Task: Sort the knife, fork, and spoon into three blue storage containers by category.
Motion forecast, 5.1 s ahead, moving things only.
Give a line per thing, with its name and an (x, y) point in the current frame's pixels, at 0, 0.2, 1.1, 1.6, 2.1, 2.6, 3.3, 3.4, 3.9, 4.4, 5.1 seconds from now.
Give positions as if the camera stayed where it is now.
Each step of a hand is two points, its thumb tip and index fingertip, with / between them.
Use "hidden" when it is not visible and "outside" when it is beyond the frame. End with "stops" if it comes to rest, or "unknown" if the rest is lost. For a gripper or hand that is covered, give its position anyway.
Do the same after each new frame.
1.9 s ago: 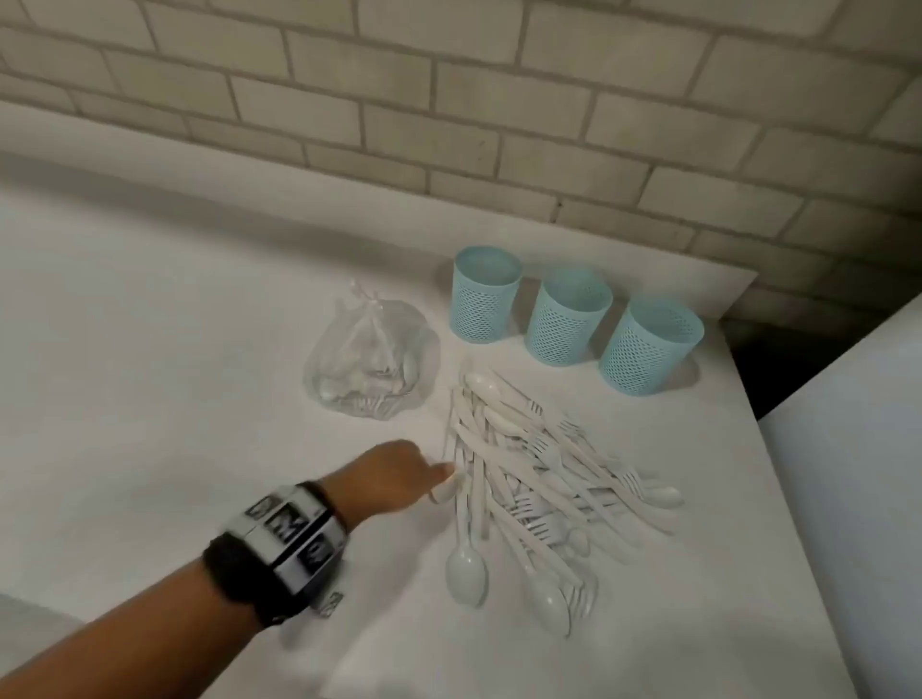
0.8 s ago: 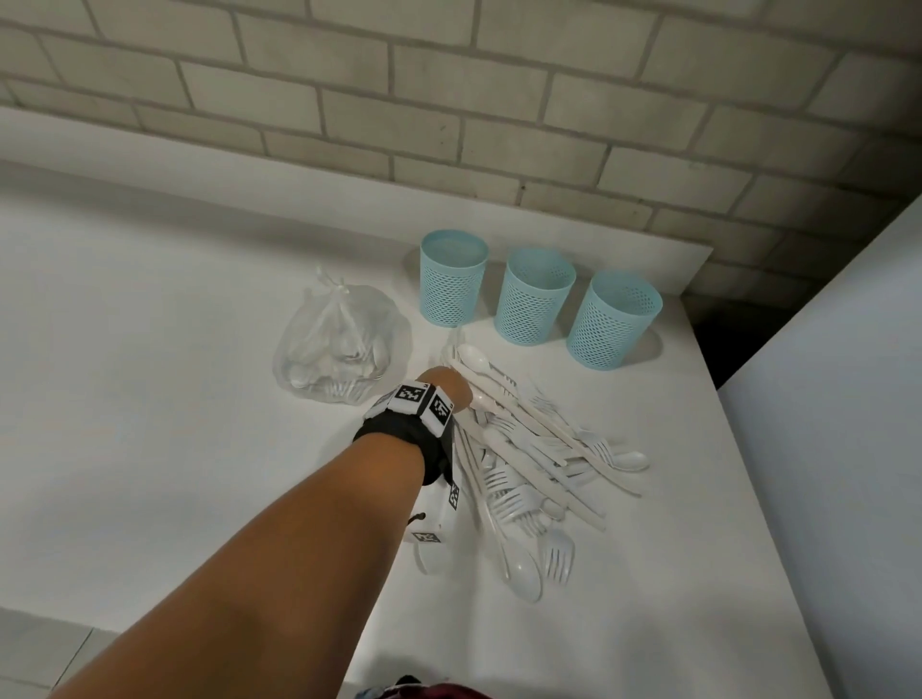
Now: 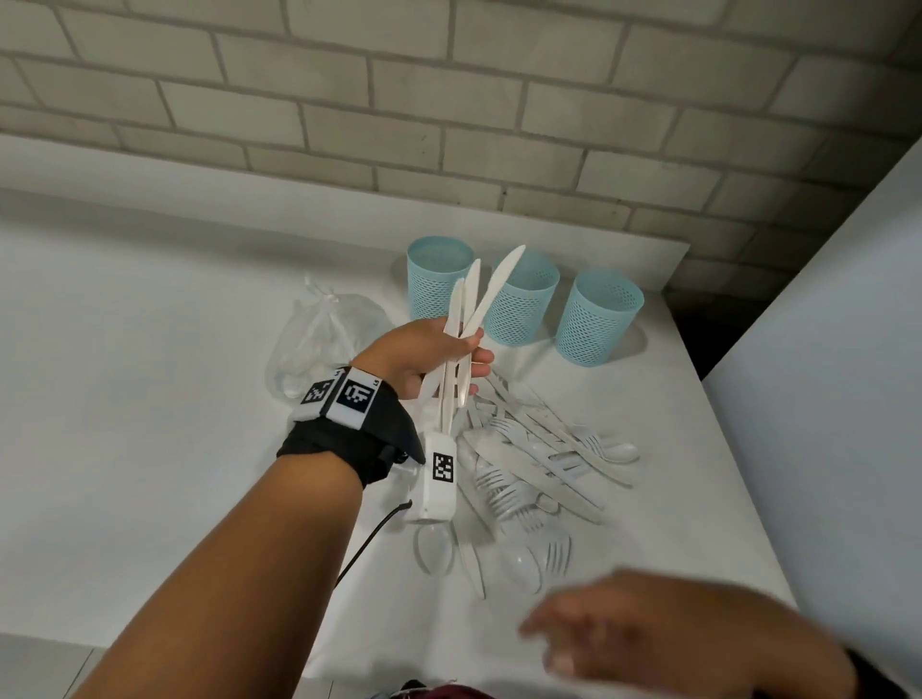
bunch of white plastic knives: hidden (487, 329) (495, 362) (526, 352) (533, 340) (534, 340) (537, 316) (535, 313) (513, 291) (495, 263) (454, 257)
white plastic spoon: hidden hidden (458, 364) (456, 355) (444, 361) (440, 357) (438, 356) (435, 364) (444, 360) (434, 340) (420, 322)

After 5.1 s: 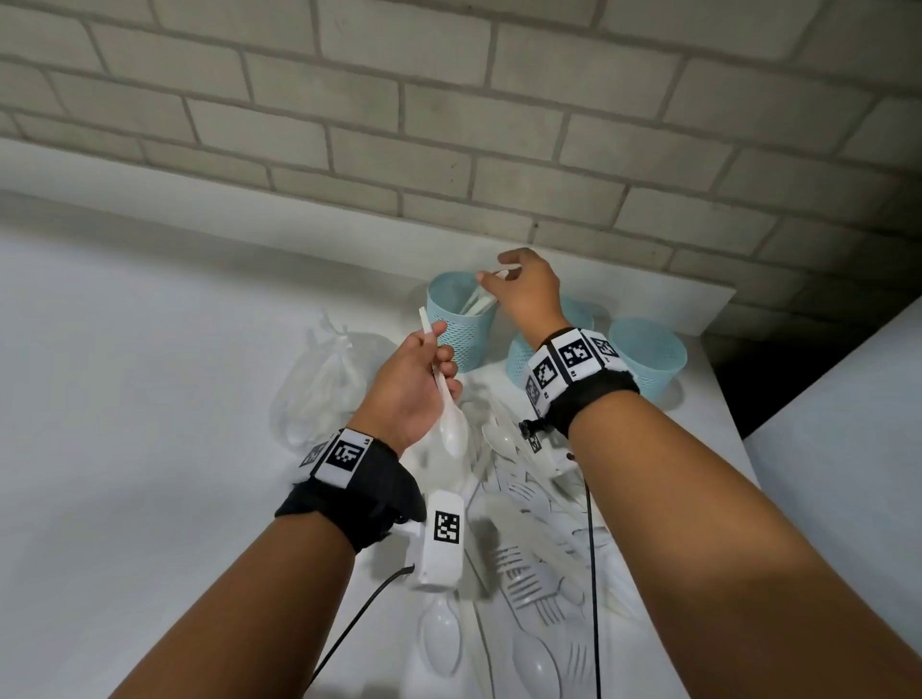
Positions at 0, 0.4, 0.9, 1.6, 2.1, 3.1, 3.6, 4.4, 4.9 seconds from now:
bunch of white plastic knives: (480, 298) (505, 310) stops
white plastic spoon: (439, 380) (481, 386) (593, 384) (652, 370) (694, 360) stops
white plastic fork: hidden hidden hidden hidden hidden (555, 388) (556, 371) (588, 368) (584, 378)
white plastic spoon: hidden hidden hidden hidden hidden (499, 328) (509, 301) (476, 314) (495, 326)
white plastic spoon: hidden hidden hidden hidden hidden (505, 401) (502, 396) (483, 407) (486, 416)
white plastic knife: hidden hidden hidden hidden hidden (525, 387) (515, 350) (497, 364) (502, 385)
left hand: (432, 335)/(449, 327) (457, 352)/(428, 324) (536, 379)/(524, 375) (492, 446)/(459, 431) (485, 447)/(493, 458) (533, 370)/(548, 356) (523, 345)/(537, 338) (488, 341)/(502, 345) (498, 350)/(506, 339)
right hand: (477, 268)/(497, 259) (494, 313)/(499, 317) (594, 337)/(588, 349) (670, 311)/(688, 297) (527, 457)/(569, 467) (534, 376)/(529, 369) (529, 352)/(525, 342) (615, 317)/(578, 346) (588, 352)/(575, 344)

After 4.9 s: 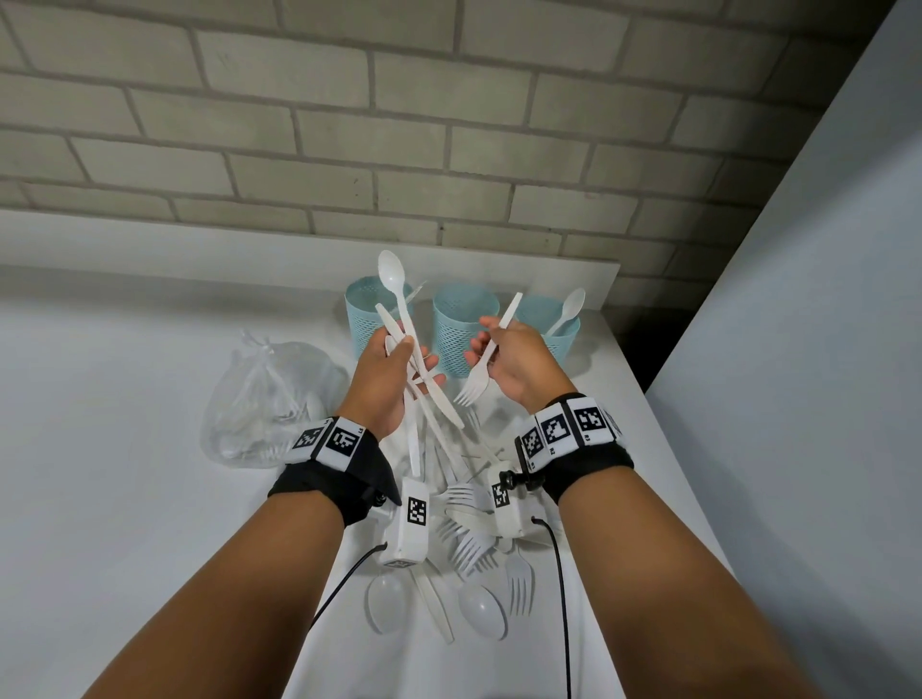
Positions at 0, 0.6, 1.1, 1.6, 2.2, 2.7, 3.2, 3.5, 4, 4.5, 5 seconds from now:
white plastic fork: (490, 349) (480, 329) hidden hidden (492, 316) stops
white plastic spoon: (405, 314) (425, 325) (414, 314) (436, 315) (488, 363) (487, 386) (504, 380) (591, 274) (566, 301) (561, 315) (561, 315)
white plastic spoon: (409, 396) hidden hidden hidden (412, 397) (427, 378) (462, 367) (579, 269) (557, 315) (526, 312) (526, 312)
white plastic knife: (419, 366) (406, 364) (394, 361) (400, 361) (382, 350) (380, 329) (363, 325) (391, 321) (404, 325) (398, 329) (423, 257)
white plastic fork: (431, 418) hidden hidden hidden (398, 405) (401, 387) (390, 375) (411, 377) (414, 384) (410, 386) (393, 376)
left hand: (411, 335)/(417, 325) (414, 340)/(424, 343) (405, 336)/(412, 330) (418, 342)/(425, 333) (363, 313)/(379, 306) (358, 300)/(378, 298) (340, 295)/(363, 292) (375, 294)/(394, 286) (392, 298)/(400, 285) (387, 300)/(390, 287) (369, 312)/(367, 299)
right hand: (492, 327)/(479, 322) (470, 331)/(461, 329) (494, 301)/(501, 273) (437, 266)/(448, 292) (439, 338)/(435, 350) (440, 388)/(447, 398) (468, 382)/(454, 382) (572, 246)/(555, 265) (545, 269)/(560, 264) (412, 346)/(413, 358) (446, 270)/(447, 259)

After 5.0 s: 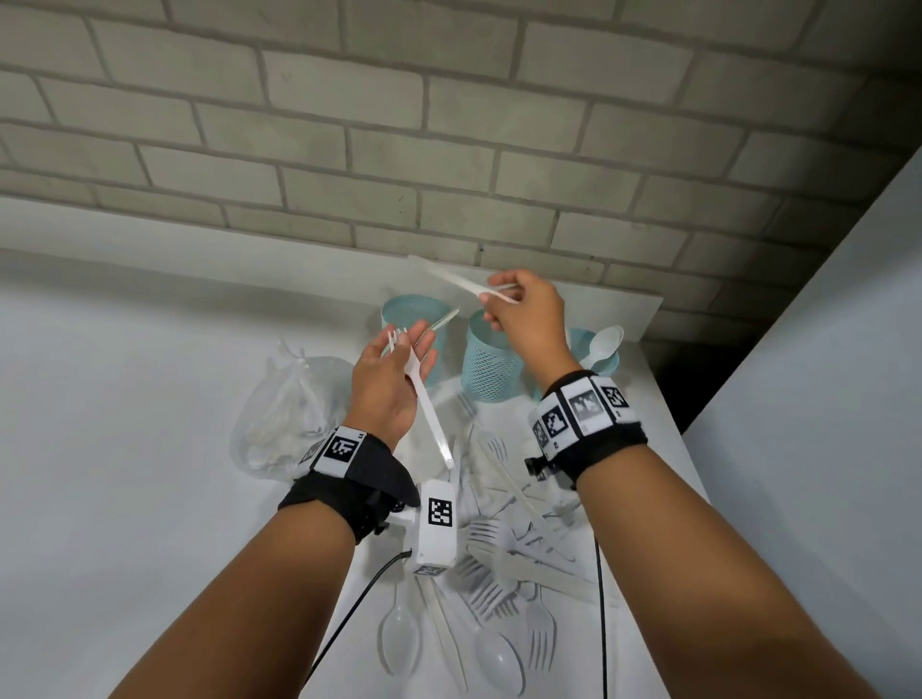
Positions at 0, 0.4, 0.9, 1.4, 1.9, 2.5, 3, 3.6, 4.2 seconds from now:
white plastic knife: (464, 282) (443, 295) (444, 306) (445, 317) (445, 317) hidden hidden hidden hidden
white plastic fork: (424, 399) (411, 398) (446, 385) (512, 311) (479, 313) stops
white plastic spoon: hidden hidden hidden hidden hidden hidden hidden (488, 477) (497, 420)
white plastic spoon: hidden hidden hidden hidden hidden hidden hidden (513, 486) (511, 438)
pile of white plastic cutlery: (493, 548) (493, 548) (493, 548) (493, 548) (493, 548) (492, 553) (488, 529) (487, 553) (497, 554)
left hand: (405, 335)/(404, 320) (391, 330)/(402, 326) (425, 329)/(422, 320) (444, 365)/(437, 354) (448, 560)/(449, 435) (426, 675)/(445, 497) (464, 541)/(421, 450) (482, 468)/(417, 436) (488, 436)/(496, 421)
right hand: (486, 296)/(488, 286) (456, 282)/(451, 258) (438, 368)/(435, 357) (519, 289)/(521, 276) (531, 300)/(532, 283) (581, 544)/(577, 480) (511, 522)/(518, 505) (496, 481)/(483, 467) (489, 426)/(484, 422)

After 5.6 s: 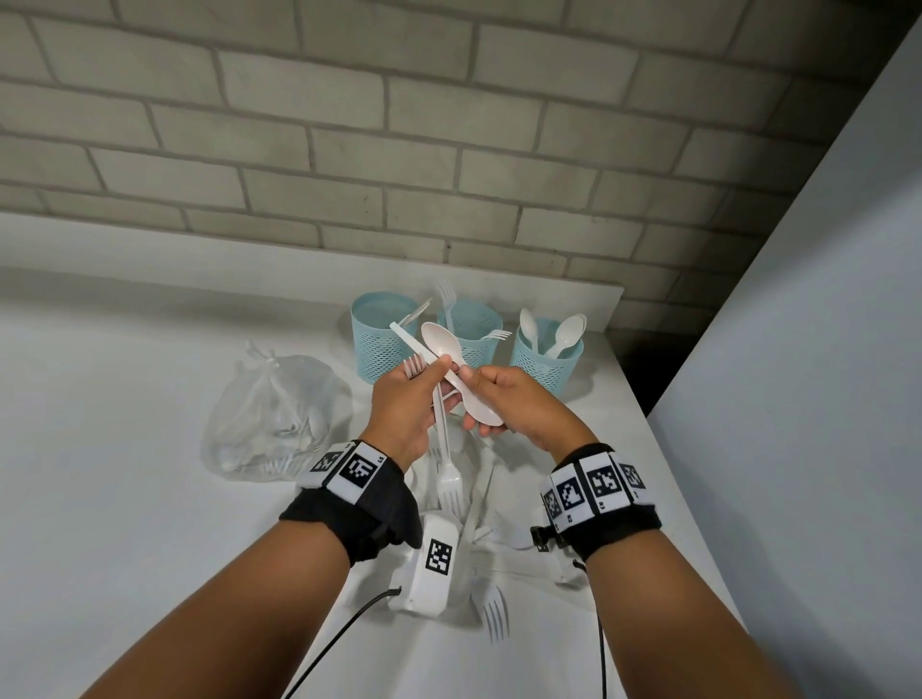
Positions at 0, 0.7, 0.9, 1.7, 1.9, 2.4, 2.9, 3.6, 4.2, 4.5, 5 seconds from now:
white plastic spoon: (465, 372) (521, 335) (567, 327) (558, 328) stops
white plastic spoon: (448, 375) (475, 369) (498, 347) (536, 348) (546, 348) (571, 348) stops
white plastic fork: (422, 389) (446, 415) (441, 419) (455, 366) (465, 368) (471, 351) (485, 363) (533, 271) (446, 314) stops
white plastic fork: (444, 447) (457, 463) (447, 462) (401, 481) (405, 473) (422, 444) (442, 374) (545, 269) (501, 273) (492, 326) (492, 326)
white plastic spoon: hidden hidden hidden hidden hidden hidden hidden (458, 412) (458, 412) (458, 412) (435, 413)
left hand: (448, 358)/(452, 355) (464, 364)/(471, 364) (463, 370)/(473, 366) (428, 404)/(436, 383) (426, 401)/(434, 367) (389, 368)/(398, 348) (381, 360)/(391, 349) (425, 399)/(423, 417) (395, 439)/(400, 418) (414, 429)/(393, 415) (421, 420)/(431, 420)
right hand: (457, 362)/(451, 396) (506, 338)/(495, 345) (550, 323)/(536, 329) (558, 291)/(568, 277) (502, 277)/(492, 284) (470, 336)/(485, 368) (462, 372)/(462, 369) (521, 248)/(503, 267) (473, 260)/(476, 250) (455, 411)/(481, 422) (419, 443)/(436, 433)

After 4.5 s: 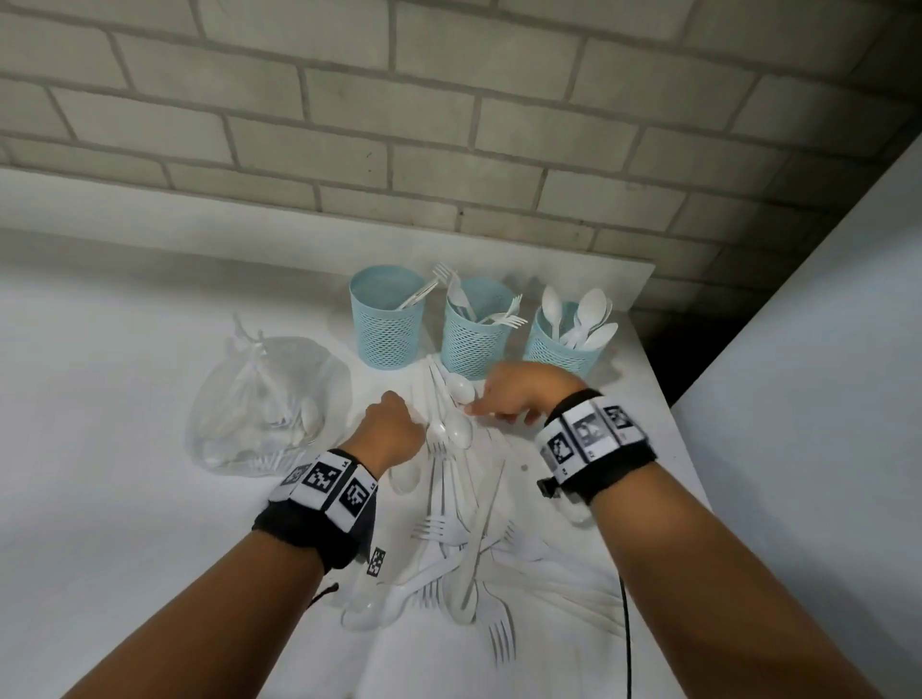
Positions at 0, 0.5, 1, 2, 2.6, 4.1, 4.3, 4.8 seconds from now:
white plastic spoon: (467, 402) (442, 404) (455, 410) (516, 374) (529, 396) (600, 306) (598, 310) (593, 325)
white plastic spoon: (462, 444) (451, 431) (439, 417) (411, 403) (443, 365) (583, 323) (587, 327) (600, 340)
bunch of white plastic forks and spoons: (439, 425) (430, 436) (422, 401) (394, 345) (361, 334) (405, 350) (405, 351) (418, 351)
left hand: (418, 421)/(395, 403) (425, 412)/(437, 414) (424, 385)/(443, 389) (393, 332)/(405, 323) (352, 322)/(373, 308) (402, 336)/(395, 318) (406, 339)/(388, 318) (419, 338)/(416, 322)
right hand: (463, 405)/(491, 416) (424, 436)/(442, 425) (434, 413)/(439, 412) (490, 336)/(480, 353) (492, 365)/(498, 373) (602, 289)/(621, 249) (610, 273)/(630, 235) (470, 304)/(466, 333)

